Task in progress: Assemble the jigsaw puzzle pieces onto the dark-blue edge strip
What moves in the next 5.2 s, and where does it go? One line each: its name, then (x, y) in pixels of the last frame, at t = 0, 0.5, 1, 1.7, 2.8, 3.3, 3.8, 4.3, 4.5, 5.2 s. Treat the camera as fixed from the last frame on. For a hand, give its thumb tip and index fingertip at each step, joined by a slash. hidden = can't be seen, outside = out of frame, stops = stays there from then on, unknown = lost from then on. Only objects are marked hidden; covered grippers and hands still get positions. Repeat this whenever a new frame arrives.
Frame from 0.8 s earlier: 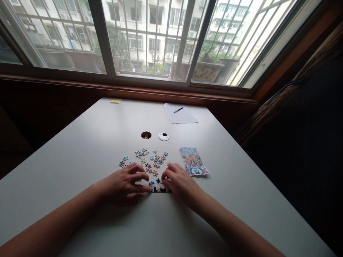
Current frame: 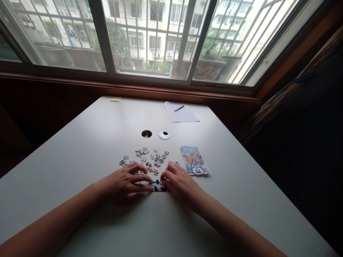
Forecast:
blue jigsaw piece: (158, 182) (157, 182) (157, 181) (158, 183) (165, 177) (160, 177) (157, 183) stops
right hand: (163, 181)/(162, 180) (164, 181)/(163, 181) (163, 180)/(162, 179) (161, 191)/(158, 184) (165, 176)/(161, 169) (164, 178)/(162, 177) (161, 182)/(158, 183) (159, 181)/(157, 183) (160, 180)/(158, 181) (165, 188)/(158, 186)

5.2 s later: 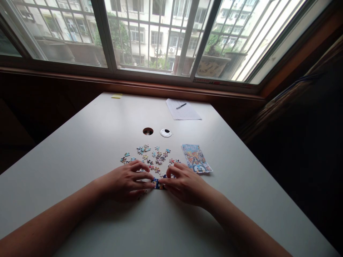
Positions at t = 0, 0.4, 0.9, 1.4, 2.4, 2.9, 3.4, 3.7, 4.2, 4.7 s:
left hand: (143, 190)/(157, 188) (143, 190)/(157, 188) (142, 188)/(155, 187) (142, 189)/(155, 187) (140, 188)/(150, 188) (138, 185)/(143, 186) (139, 186)/(146, 186) stops
right hand: (166, 186)/(159, 183) (166, 187)/(160, 185) (170, 191)/(166, 182) (169, 190)/(164, 182) (183, 183)/(194, 189) (187, 189)/(198, 193) (182, 192)/(195, 194) (181, 193)/(194, 196) (173, 204)/(186, 207) (172, 201)/(182, 205)

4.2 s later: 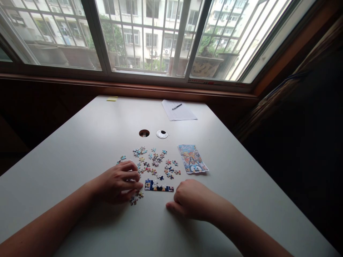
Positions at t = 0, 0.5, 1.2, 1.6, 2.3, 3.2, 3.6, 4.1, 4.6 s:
left hand: (135, 189)/(143, 189) (135, 190)/(143, 190) (136, 190)/(146, 190) (135, 191)/(147, 190) (137, 191)/(146, 189) (138, 191)/(151, 188) stops
right hand: (170, 205)/(183, 208) (169, 202)/(178, 206) (169, 202)/(177, 205) (167, 202)/(176, 205) (165, 193)/(166, 188) (157, 188)/(158, 187) (157, 187)/(158, 187) (168, 174)/(165, 174) (163, 178)/(161, 178)

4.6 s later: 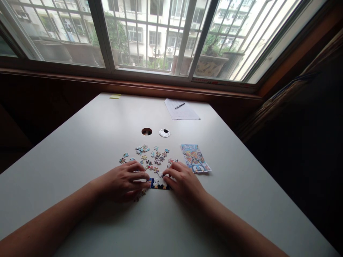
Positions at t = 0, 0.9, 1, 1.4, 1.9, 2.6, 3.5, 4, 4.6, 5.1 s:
right hand: (166, 176)/(164, 176) (168, 178)/(165, 178) (168, 179)/(165, 178) (168, 179)/(166, 179) (170, 175)/(167, 176) (169, 179)/(166, 179) (175, 175)/(170, 177) (174, 182)/(165, 179) (173, 184)/(164, 181) (181, 168)/(173, 168)

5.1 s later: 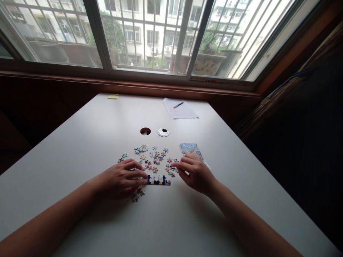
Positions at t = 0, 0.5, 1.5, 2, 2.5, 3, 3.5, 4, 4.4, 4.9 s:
left hand: (138, 187)/(149, 185) (135, 175)/(145, 174) (133, 175)/(140, 179) (137, 182)/(145, 183) (143, 190)/(155, 186) stops
right hand: (179, 167)/(172, 167) (181, 161)/(175, 160) (166, 185)/(164, 177) (167, 184)/(165, 177) (167, 184)/(165, 177) (167, 185)/(166, 178) (166, 181)/(162, 176) (163, 183)/(162, 183) (169, 171)/(164, 169) (167, 175)/(168, 176)

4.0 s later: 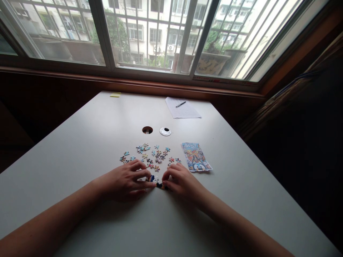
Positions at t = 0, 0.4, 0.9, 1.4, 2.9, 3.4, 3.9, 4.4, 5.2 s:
dark-blue and white jigsaw piece: (165, 178) (170, 173) (166, 175) (162, 179) (163, 180) (162, 174) (157, 174) (157, 174) (167, 177)
left hand: (144, 191)/(158, 187) (143, 190)/(156, 186) (144, 190)/(156, 186) (143, 190)/(156, 186) (143, 191)/(156, 189) (141, 193)/(152, 191) (142, 193)/(154, 190) (142, 193)/(155, 190) (143, 188)/(155, 185)
right hand: (165, 182)/(164, 182) (171, 171)/(166, 168) (169, 175)/(170, 176) (169, 174)/(168, 175) (170, 180)/(167, 180) (167, 174)/(166, 175) (162, 173)/(160, 175) (162, 173)/(161, 174) (173, 175)/(170, 175)

